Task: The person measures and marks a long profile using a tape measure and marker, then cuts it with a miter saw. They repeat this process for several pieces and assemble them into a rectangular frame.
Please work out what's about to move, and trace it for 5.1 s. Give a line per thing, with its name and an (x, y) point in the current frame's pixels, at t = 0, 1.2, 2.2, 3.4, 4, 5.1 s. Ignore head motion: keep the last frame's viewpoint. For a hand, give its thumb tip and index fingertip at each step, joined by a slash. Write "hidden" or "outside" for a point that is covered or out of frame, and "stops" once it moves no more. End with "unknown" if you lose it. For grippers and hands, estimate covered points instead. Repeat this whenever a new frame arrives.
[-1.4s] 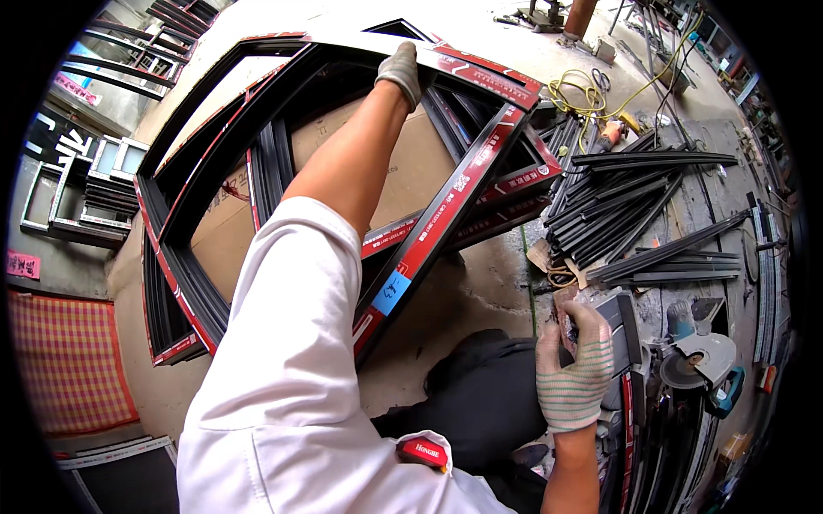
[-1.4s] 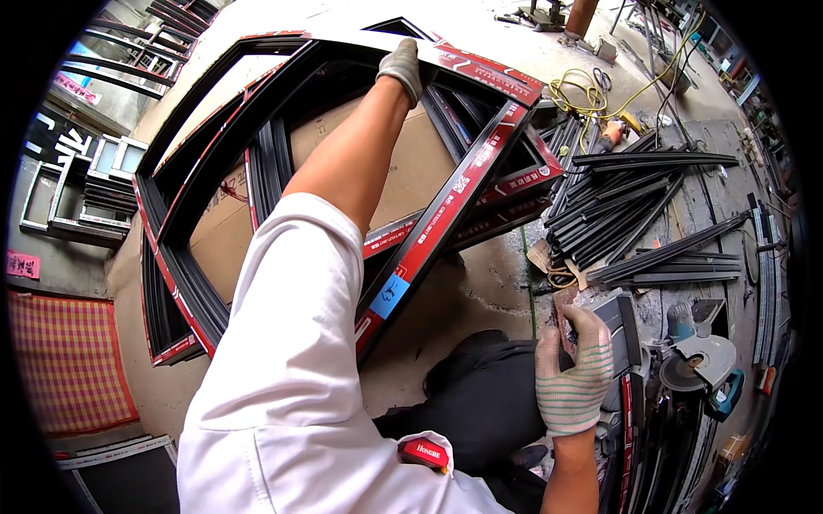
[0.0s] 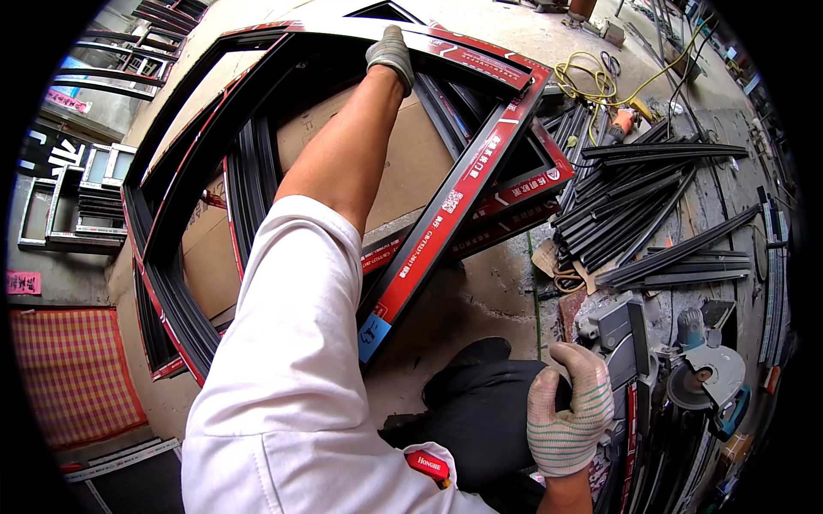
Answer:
black rectangular frame with red film and blue sticker: (422, 254) (400, 236) (381, 234) stops
short black profile with red film: (411, 45) (405, 38) (420, 39) (411, 66) (489, 232) (465, 314)
black profile with red printed film: hidden hidden hidden hidden (490, 251) (460, 370)
left hand: (392, 25)/(399, 33) (380, 26)/(365, 42) (450, 52)/(470, 36) (433, 67)/(445, 55) (479, 243)/(513, 208) (452, 388)/(455, 286)

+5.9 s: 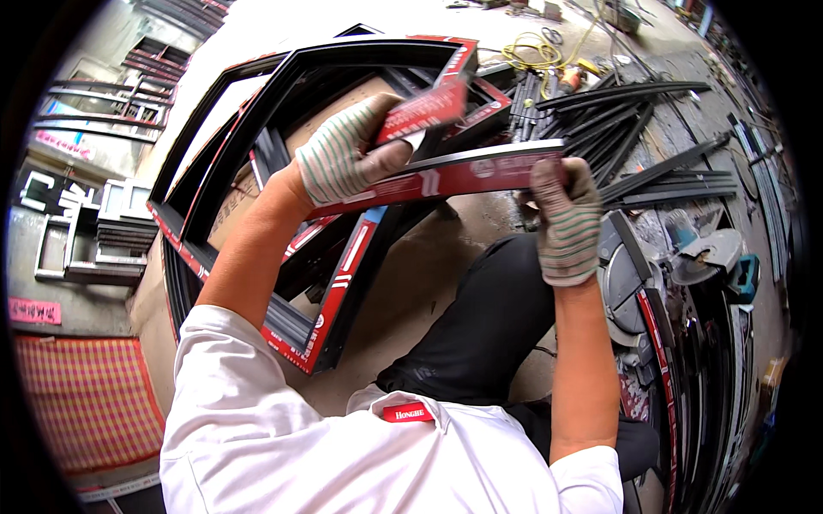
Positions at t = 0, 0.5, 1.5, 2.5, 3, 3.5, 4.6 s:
short black profile with red film: (379, 132) (334, 240) (282, 243) (265, 247) (276, 245) (277, 243) (272, 248)
black profile with red printed film: (437, 177) (459, 157) (453, 157) (448, 164) (456, 163) stops
left hand: (415, 152)/(412, 122) (400, 284)/(393, 217) (321, 258)/(335, 243) (290, 262)/(293, 240) (300, 259)/(301, 238) (301, 257)/(305, 237) (304, 264)/(301, 245)
right hand: (540, 167)/(544, 175) (607, 168)/(610, 174) (617, 171)/(617, 173) (613, 170)/(614, 171) (617, 170)/(618, 168) (620, 172)/(620, 169) (621, 175)/(621, 174)

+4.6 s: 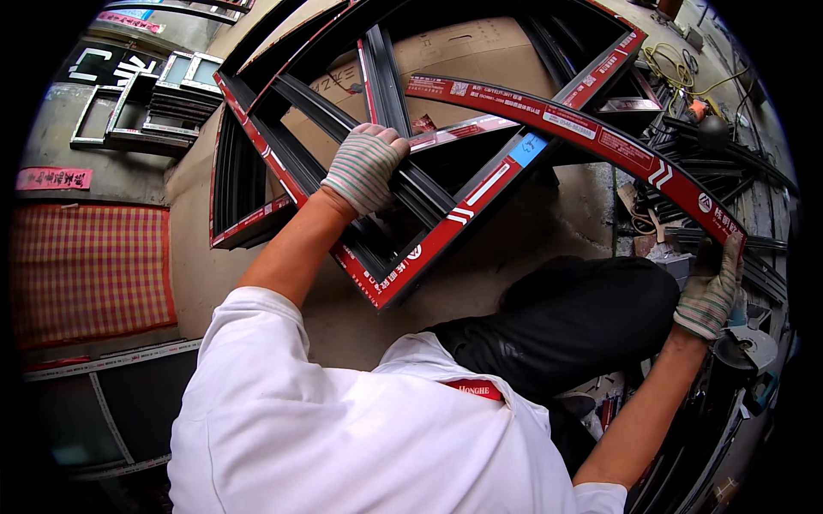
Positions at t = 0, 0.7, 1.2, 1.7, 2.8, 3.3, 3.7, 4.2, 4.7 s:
short black profile with red film: (365, 146) (332, 179) (337, 175) (336, 173) (336, 171) (333, 175) (332, 174) (337, 174) (339, 174)
left hand: (397, 175)/(404, 154) (361, 205)/(384, 183) (366, 154)/(351, 168) (309, 113)/(271, 129) (297, 107)/(286, 127) (296, 114)/(267, 131) (302, 115)/(262, 128) (320, 131)/(279, 134) (320, 133)/(283, 130)

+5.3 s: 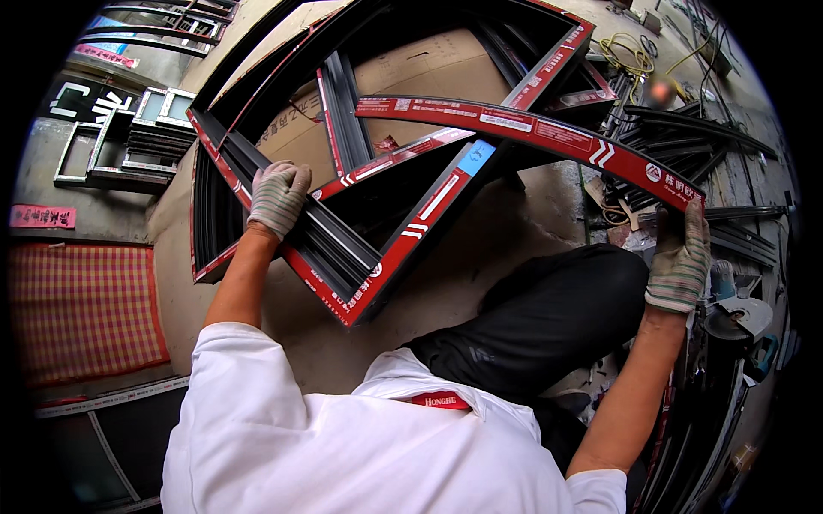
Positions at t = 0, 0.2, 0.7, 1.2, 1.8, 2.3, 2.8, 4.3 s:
black rectangular frame with red film and blue sticker: (480, 154) (480, 154) (480, 154) (480, 154) (480, 154) (462, 158) (420, 209) (465, 182)
short black profile with red film: (302, 208) (304, 205) (306, 205) (231, 212) stops
black profile with red printed film: (540, 131) (540, 128) (537, 128) (537, 127) (531, 115) (606, 90) (576, 84) (482, 40)
left hand: (307, 170)/(304, 182) (311, 168)/(305, 186) (314, 169)/(304, 186) (438, 141)/(444, 95) (537, 136)/(551, 120) (523, 124)/(499, 105) (464, 196)/(451, 163) (473, 14)/(476, 26)
right hand: (696, 204)/(693, 200) (696, 205)/(690, 199) (693, 203)/(687, 198) (677, 186)/(668, 197) (620, 178)/(641, 167) (639, 165)/(625, 181) (629, 180)/(623, 195) (596, 146)/(590, 162)

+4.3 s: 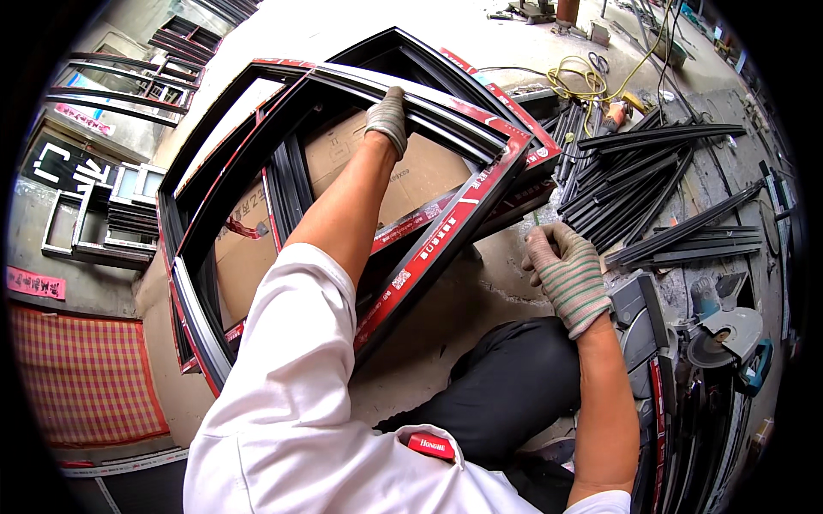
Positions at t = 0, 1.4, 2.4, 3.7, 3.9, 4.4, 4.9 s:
black profile with red printed film: (411, 113) (408, 108) (409, 105) (415, 106) (415, 106) (415, 106) (463, 96)
left hand: (399, 85)/(404, 97) (399, 84)/(401, 95) (399, 84)/(401, 95) (402, 86)/(398, 98) (402, 86)/(399, 97) (403, 87)/(400, 98) (446, 47)/(440, 62)
right hand: (530, 228)/(527, 245) (521, 234)/(520, 247) (525, 241)/(522, 253) (521, 252)/(519, 258) (524, 250)/(522, 259) (526, 249)/(523, 260) (591, 209)/(569, 218)

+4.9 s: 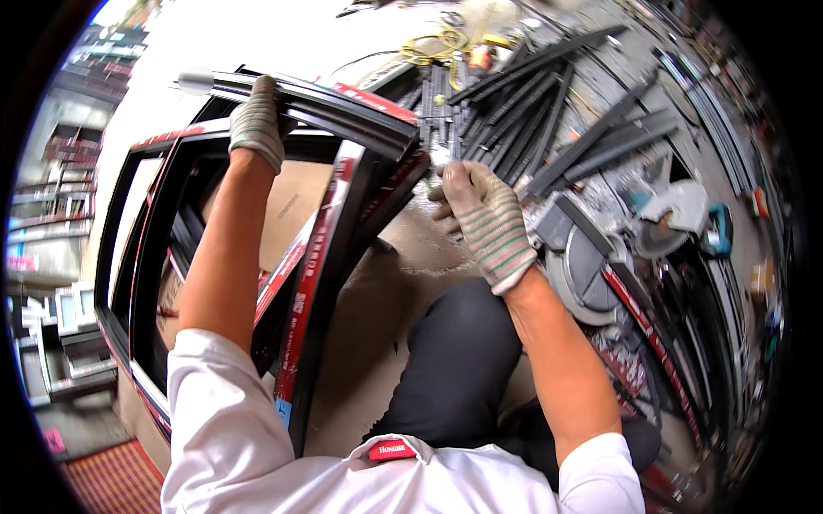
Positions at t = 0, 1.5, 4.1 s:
black profile with red printed film: (306, 109) (517, 211) (544, 204)
miter saw with teal handle: (674, 218) (674, 218) (662, 256)
long black profile with red film: (656, 344) (664, 328) (663, 313)
left hand: (273, 72)/(275, 87) (522, 227)/(523, 220) (564, 221)/(547, 202)
right hand: (447, 162)/(436, 180) (597, 275)/(599, 266) (720, 238)/(721, 230)

